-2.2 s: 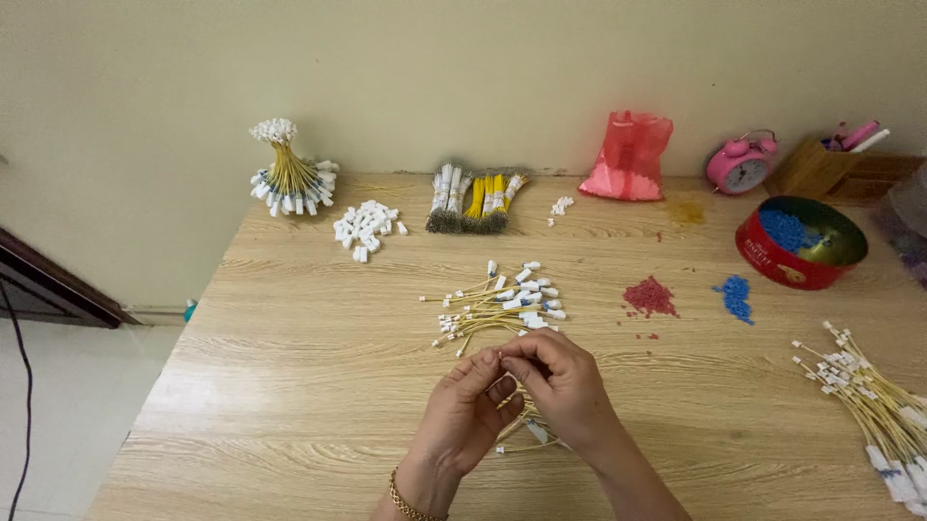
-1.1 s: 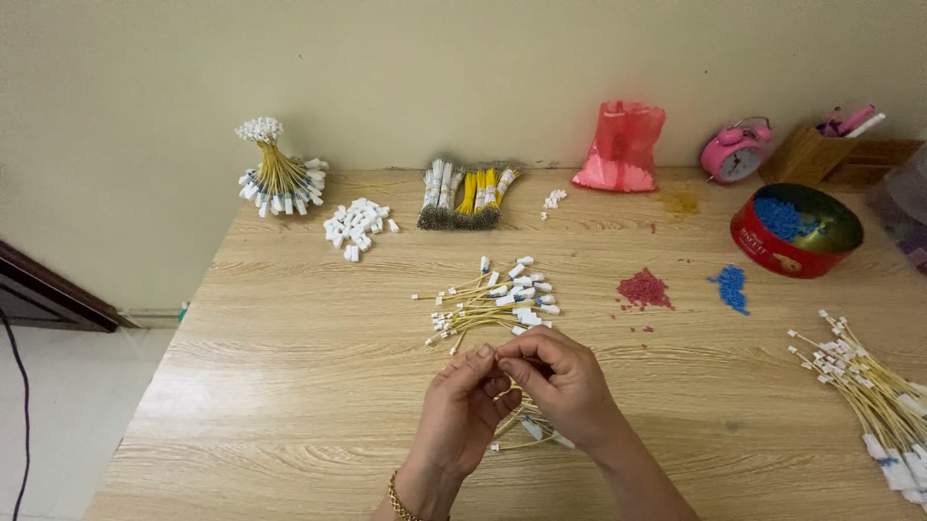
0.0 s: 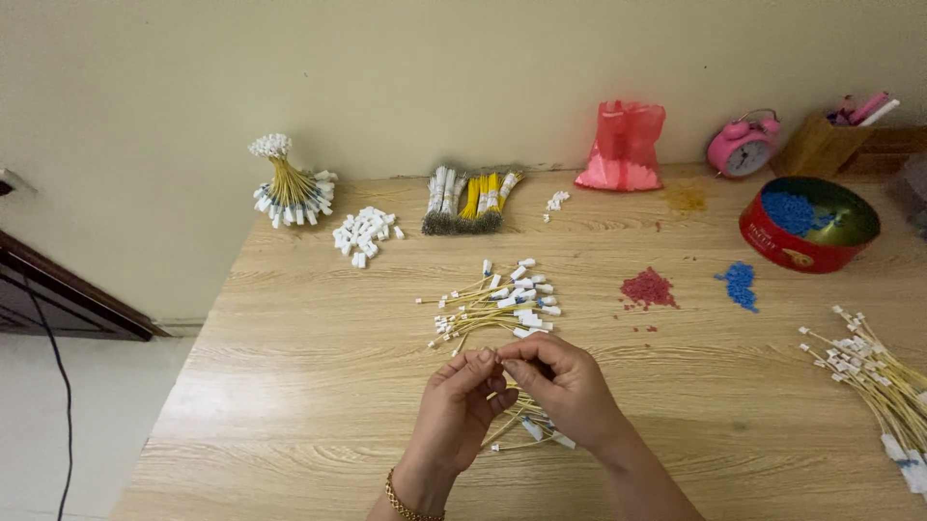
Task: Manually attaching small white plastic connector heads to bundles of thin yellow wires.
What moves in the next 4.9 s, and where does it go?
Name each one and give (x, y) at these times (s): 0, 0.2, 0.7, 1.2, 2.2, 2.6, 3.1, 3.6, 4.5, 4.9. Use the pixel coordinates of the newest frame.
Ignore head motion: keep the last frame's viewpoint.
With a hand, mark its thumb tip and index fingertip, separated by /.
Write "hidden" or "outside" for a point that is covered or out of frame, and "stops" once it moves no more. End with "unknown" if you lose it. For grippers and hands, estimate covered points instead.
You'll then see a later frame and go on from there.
yellow wire with white connectors: hidden hidden hidden (485, 298) (514, 311) (516, 345) (511, 362) (503, 368) (505, 373) (505, 380)
left hand: (482, 352)/(492, 362) (483, 356)/(494, 364) (468, 376)/(460, 376) (452, 293)/(449, 283) (488, 318)/(492, 307) (488, 333)/(491, 327) (486, 349)/(492, 342) (484, 354)/(485, 341) (483, 358)/(482, 335) (483, 363)/(486, 347)
right hand: (510, 367)/(502, 358) (507, 365)/(501, 358) (606, 323)/(609, 318) (614, 315)/(622, 318) (526, 332)/(520, 320) (514, 354)/(508, 343) (504, 351)/(503, 340) (499, 362)/(497, 350) stops

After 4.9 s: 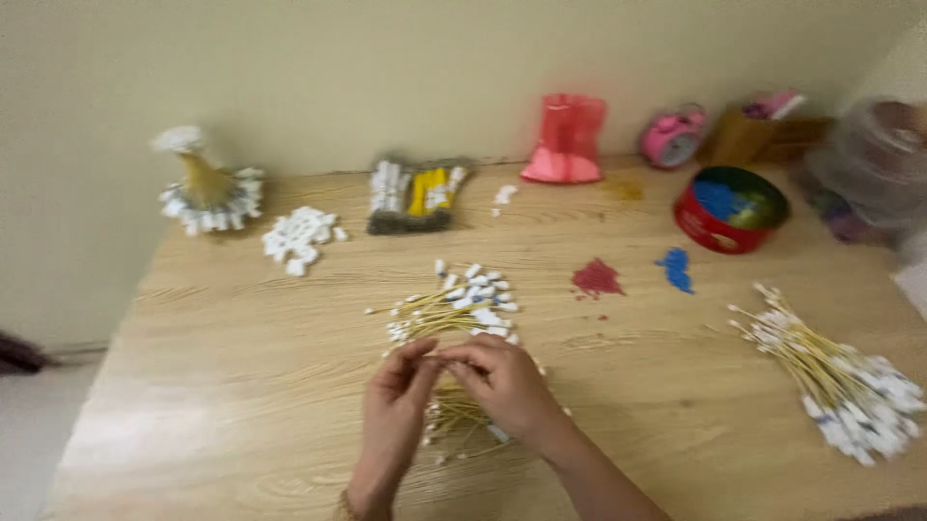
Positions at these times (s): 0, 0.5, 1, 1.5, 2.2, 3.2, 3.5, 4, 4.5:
yellow wire with white connectors: hidden hidden (429, 296) (434, 296) (460, 331) (461, 351) (474, 355) (475, 359) (471, 376)
left hand: (432, 363)/(434, 346) (393, 333)/(390, 327) (393, 290)/(391, 288) (401, 292)/(397, 292) (417, 327)/(429, 322) (427, 347)/(426, 327) (429, 350)/(428, 331) (431, 354)/(428, 330) (423, 377)/(425, 367)
right hand: (454, 365)/(448, 354) (590, 332)/(596, 329) (600, 325)/(607, 321) (549, 322)/(543, 311) (447, 339)/(443, 323) (445, 356)/(440, 338) (446, 360)/(447, 347) (453, 362)/(443, 353) (554, 324)/(552, 317)

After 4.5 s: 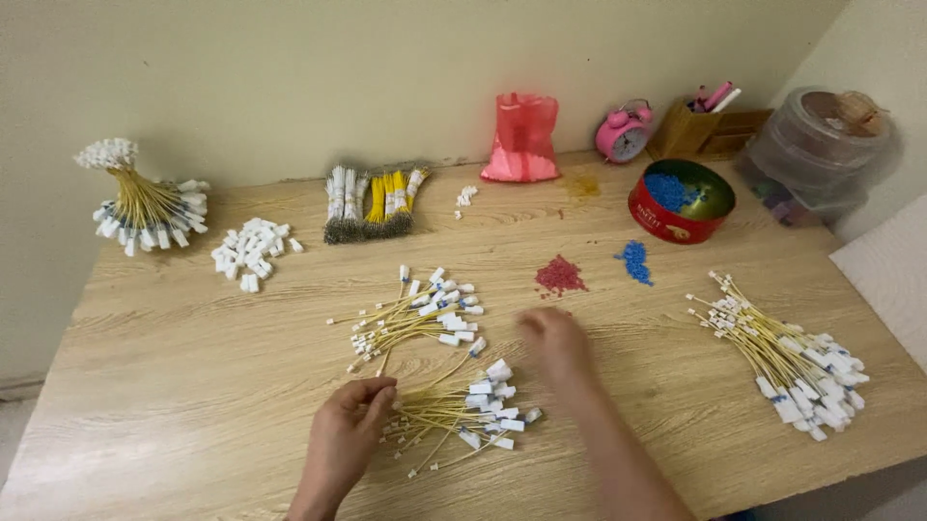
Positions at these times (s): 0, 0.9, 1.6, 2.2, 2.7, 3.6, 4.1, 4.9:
yellow wire with white connectors: hidden (402, 300) (406, 315) (427, 374) (425, 383) (447, 392) hidden hidden
left hand: (392, 392)/(395, 382) (370, 299)/(372, 302) (370, 314)/(372, 310) (391, 367)/(387, 348) (398, 374)/(394, 353) (404, 389)/(402, 363) (358, 368)/(354, 360) (358, 333)/(354, 324)
right hand: (522, 328)/(520, 320) (513, 325)/(513, 319) (446, 348)/(437, 337) (408, 378)/(400, 366) (410, 382)/(406, 374) (430, 389)/(420, 382) (568, 315)/(573, 308) (555, 318)/(559, 315)

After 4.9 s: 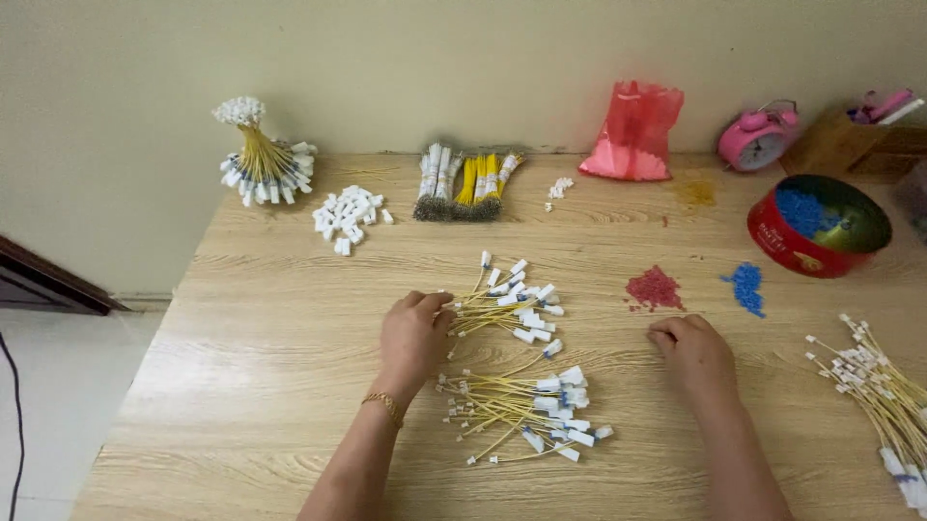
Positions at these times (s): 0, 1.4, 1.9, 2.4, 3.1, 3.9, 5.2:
yellow wire with white connectors: (490, 305) (509, 330) (535, 332) (519, 363) (518, 376) (523, 383) hidden
left hand: (447, 308)/(444, 298) (466, 345)/(473, 337) (477, 355)/(480, 341) (480, 364)/(476, 343) (484, 365)/(484, 346) (487, 369)/(488, 349) (447, 292)/(445, 286)
right hand: (654, 335)/(657, 332) (539, 356)/(528, 349) (523, 362)/(517, 344) (502, 368)/(504, 357) (503, 374)/(504, 366) (524, 368)/(519, 359) (601, 336)/(595, 329)

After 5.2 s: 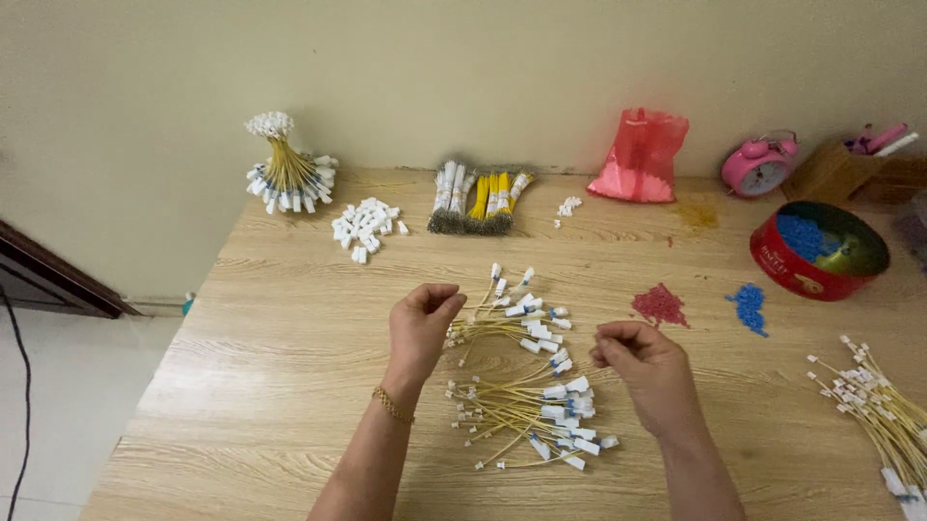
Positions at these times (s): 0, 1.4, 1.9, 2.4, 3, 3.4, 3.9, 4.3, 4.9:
yellow wire with white connectors: (500, 305) (536, 370) (536, 372) (536, 374) (535, 374) (539, 373) (543, 377) (528, 384) hidden
left hand: (459, 298)/(457, 292) (508, 363)/(506, 336) (503, 361)/(502, 332) (509, 363)/(509, 337) (506, 362)/(506, 336) (513, 366)/(514, 345) (513, 374)/(513, 337) (491, 369)/(496, 350) (448, 333)/(442, 322)
right hand: (605, 342)/(600, 336) (523, 370)/(524, 363) (524, 370)/(521, 364) (525, 371)/(526, 363) (525, 374)/(522, 368) (529, 376)/(528, 367) (536, 378)/(527, 372) (553, 356)/(544, 346) (677, 352)/(684, 351)

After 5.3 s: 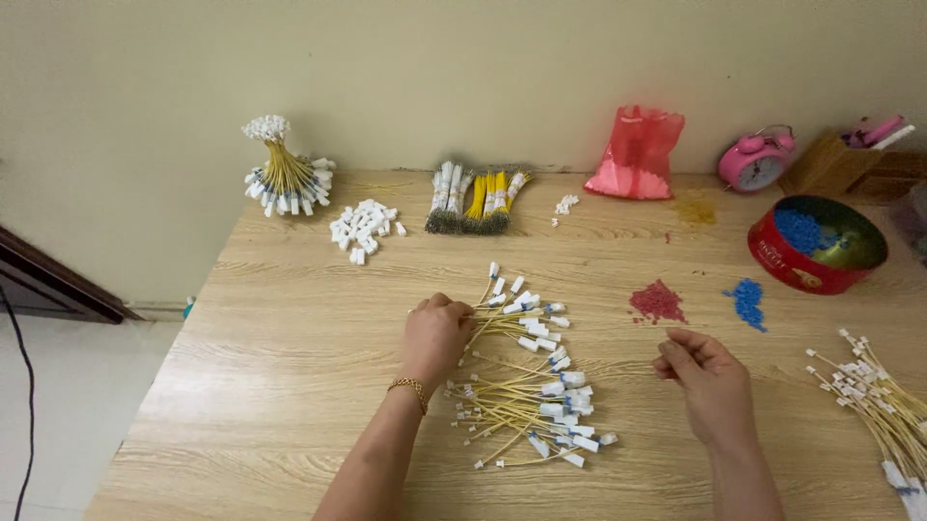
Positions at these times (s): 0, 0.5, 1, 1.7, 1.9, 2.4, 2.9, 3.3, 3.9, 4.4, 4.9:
yellow wire with white connectors: (503, 321) (527, 334) (526, 356) (539, 368) (540, 371) (534, 378) (534, 367) hidden hidden hidden hidden
yellow wire with white connectors: (457, 309) (457, 309) (457, 309) (457, 309) (457, 309) (457, 309) (457, 309) (457, 309) (457, 309) (495, 322) (531, 364)
left hand: (472, 320)/(467, 313) (489, 331)/(493, 316) (488, 347)/(491, 333) (503, 361)/(502, 340) (504, 363)/(504, 342) (501, 363)/(500, 334) (495, 375)/(500, 357) (427, 335)/(424, 323) (414, 309)/(413, 308) (448, 316)/(451, 304) (490, 356)/(497, 343)
right hand: (668, 345)/(666, 338) (585, 338)/(577, 332) (525, 364)/(519, 349) (519, 367)/(517, 352) (520, 370)/(521, 364) (525, 374)/(517, 368) (560, 354)/(550, 348) (628, 311)/(633, 309) (630, 312)/(633, 314) (566, 343)/(557, 330) (515, 365)/(512, 355)

